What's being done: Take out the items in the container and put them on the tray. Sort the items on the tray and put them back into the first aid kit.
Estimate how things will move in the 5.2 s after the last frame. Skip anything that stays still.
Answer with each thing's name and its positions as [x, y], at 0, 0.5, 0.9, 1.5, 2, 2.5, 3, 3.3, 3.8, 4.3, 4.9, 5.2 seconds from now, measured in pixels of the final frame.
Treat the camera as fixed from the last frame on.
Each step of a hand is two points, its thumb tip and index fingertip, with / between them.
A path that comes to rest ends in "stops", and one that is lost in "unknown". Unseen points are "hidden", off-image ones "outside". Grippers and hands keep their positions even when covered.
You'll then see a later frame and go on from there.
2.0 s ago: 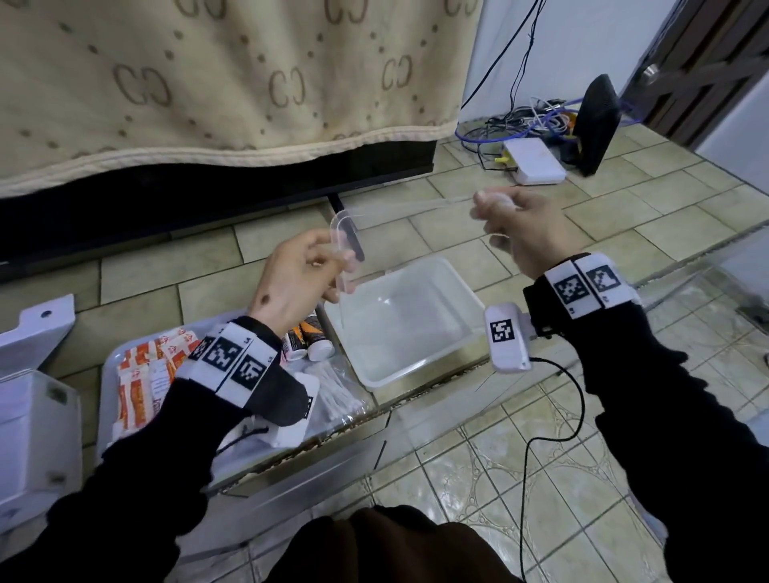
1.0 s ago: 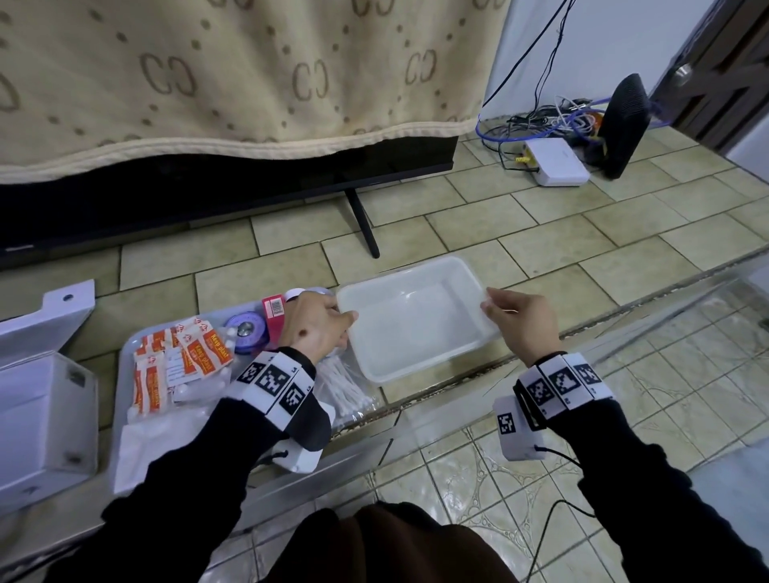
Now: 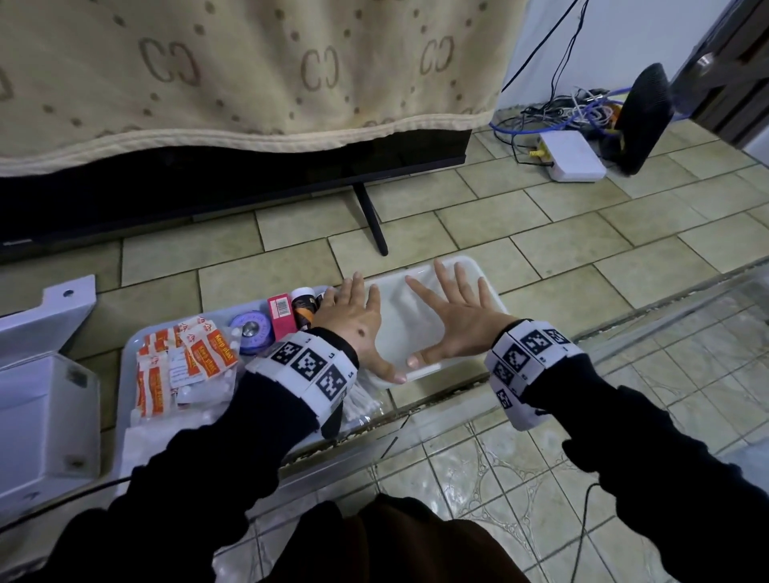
white gauze packet: [202, 399] [202, 399] [202, 399] [202, 399] [202, 399] [202, 399] [202, 399] [205, 413] [154, 396] [7, 424] outside outside
left hand: [401, 382]/[371, 281] [405, 379]/[372, 286] [334, 316]/[317, 267] outside outside outside outside outside outside outside outside outside
right hand: [408, 372]/[408, 277] [399, 362]/[408, 277] [356, 320]/[368, 274] outside outside/[15, 391] outside outside [184, 418]/[192, 382] [130, 393]/[146, 350] outside/[27, 387] [13, 441]/[25, 425] [33, 363]/[15, 375]

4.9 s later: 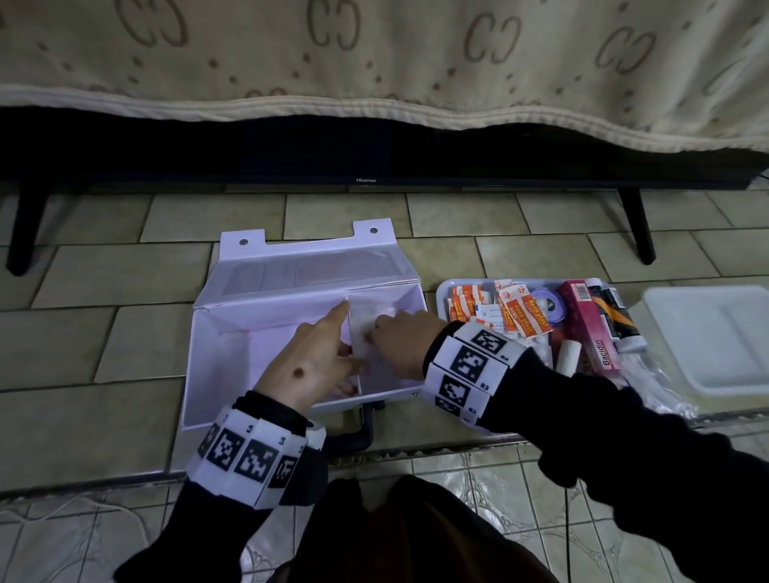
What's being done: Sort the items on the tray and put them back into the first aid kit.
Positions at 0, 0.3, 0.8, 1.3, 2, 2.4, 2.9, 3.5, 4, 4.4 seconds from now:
white gauze packet: [364, 331] [388, 344] [388, 344] [388, 344] [388, 344] hidden hidden hidden hidden hidden
folded white gauze pad: [481, 385] [481, 385] [472, 384] [489, 379] [378, 330] [368, 337] [368, 335] [367, 334] [369, 341] [400, 345]
right hand: [389, 349]/[374, 338] [462, 293]/[435, 297] [484, 398]/[470, 371] [487, 395]/[479, 352] [390, 321]/[377, 310] [384, 340]/[381, 343] [391, 338]/[381, 314] [370, 345]/[377, 315] [380, 344]/[380, 319] [584, 306]/[569, 301]

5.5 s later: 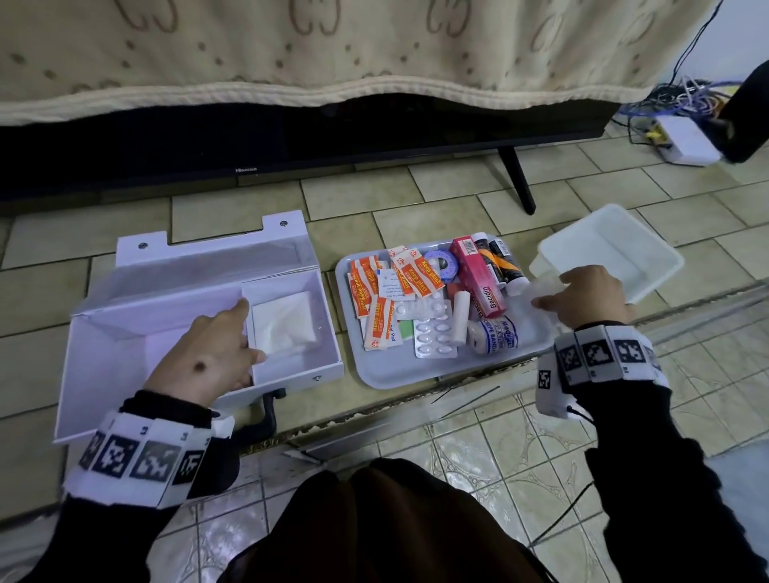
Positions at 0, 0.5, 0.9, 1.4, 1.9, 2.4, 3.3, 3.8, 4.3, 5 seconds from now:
clear bag of cotton swabs: [543, 301] [368, 240] [306, 283] [306, 301] [318, 307] [318, 313] stops
crepe bandage roll in blue-white wrapper: [493, 334] [493, 334] [493, 334] [493, 334] [493, 334] [493, 334] [493, 334] [492, 333] [486, 320] [283, 350]
left hand: [258, 350]/[246, 311] [277, 326]/[292, 303] [284, 354]/[311, 329] [275, 360]/[301, 337] [257, 309]/[258, 296] [252, 322]/[238, 325] [259, 332]/[276, 325] [250, 331]/[264, 307] [246, 331]/[262, 306] [228, 333]/[260, 302]
right hand: [537, 299]/[563, 283] [351, 245]/[380, 213] [309, 296]/[298, 260] [316, 302]/[311, 270] [307, 299]/[331, 283] [311, 300]/[331, 292] [308, 296]/[338, 283] [478, 327]/[504, 305] [482, 303]/[488, 302] [256, 342]/[281, 336]

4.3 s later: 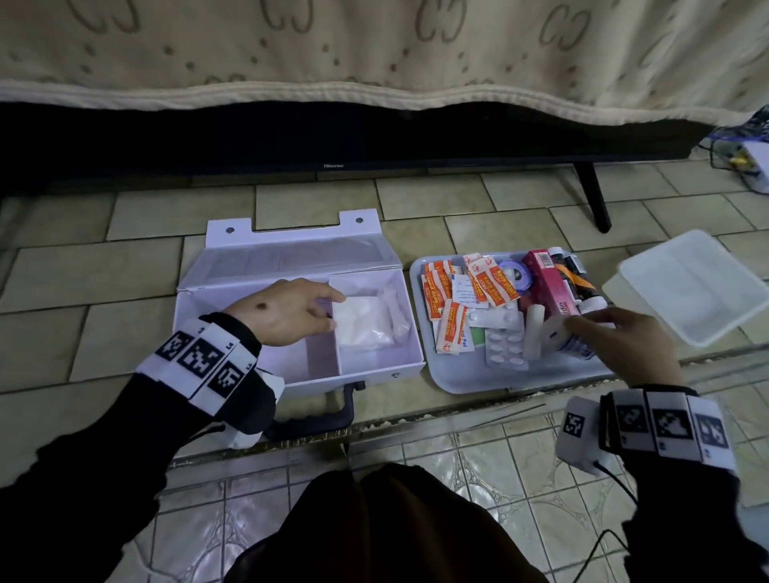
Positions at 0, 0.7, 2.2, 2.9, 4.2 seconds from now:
crepe bandage roll in blue-white wrapper: [567, 337] [370, 344] [359, 358] [378, 355] [378, 355]
pink medicine box: [550, 286] [550, 286] [550, 286] [550, 275] [247, 320]
left hand: [335, 321]/[346, 299] [317, 322]/[345, 295] [325, 321]/[346, 293] [287, 300]/[297, 267] [200, 294]/[207, 276]
right hand: [568, 319]/[571, 319] [353, 334]/[369, 330] [355, 335]/[371, 359] [555, 300]/[554, 283] [292, 307]/[280, 303]

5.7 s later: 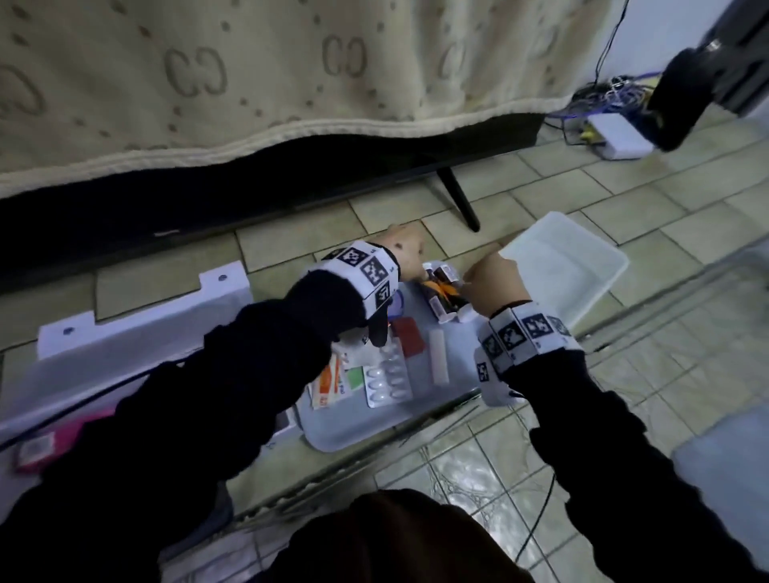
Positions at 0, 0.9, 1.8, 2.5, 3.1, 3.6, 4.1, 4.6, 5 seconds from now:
black-orange tube with white cap: [433, 296] [435, 291] [44, 468] [88, 464] [80, 469] stops
black-orange tube with white cap: [451, 292] [451, 298] [109, 395] [119, 450] [59, 505] [88, 514] [64, 508] [59, 512] [76, 505]
left hand: [429, 274]/[426, 267] [450, 272]/[433, 274] [34, 492]/[9, 462] [59, 481]/[46, 458] outside outside outside outside [51, 427]/[26, 418]
right hand: [466, 283]/[474, 288] [462, 295]/[468, 303] [140, 398]/[125, 380] [142, 435]/[118, 426] [73, 481]/[75, 466] [121, 476]/[118, 464] [67, 509]/[98, 477] [67, 489]/[79, 460] [349, 261]/[355, 265]

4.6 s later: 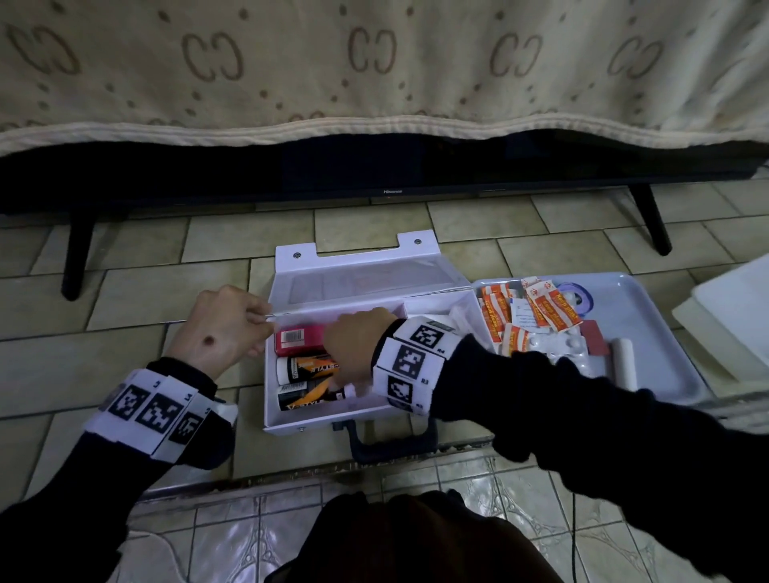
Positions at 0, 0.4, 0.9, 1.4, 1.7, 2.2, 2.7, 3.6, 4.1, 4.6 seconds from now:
pink medicine box: [303, 339] [303, 339] [303, 339] [360, 338] [363, 334] [363, 332] [361, 330] [370, 333] [377, 335] [377, 335]
purple tape roll: [573, 299] [573, 299] [566, 297] [576, 239] [395, 320] [394, 337] [386, 338] [415, 362] stops
small flat red packet: [594, 338] [594, 338] [594, 338] [594, 338] [594, 338] [594, 338] [594, 338] [594, 338] [599, 336] [640, 321]
small white gauze roll: [624, 364] [624, 364] [624, 364] [624, 364] [624, 364] [624, 364] [624, 364] [624, 364] [624, 364] [642, 357]
left hand: [273, 326]/[266, 309] [318, 326]/[294, 314] unknown
right hand: [328, 376]/[349, 357] [566, 252]/[564, 258] [580, 291]/[587, 291] [589, 216]/[592, 227] [386, 302]/[394, 294] [379, 315]/[393, 296] [380, 326]/[381, 290] [633, 301]/[633, 297] [597, 345]/[596, 327] [644, 321]/[651, 312]

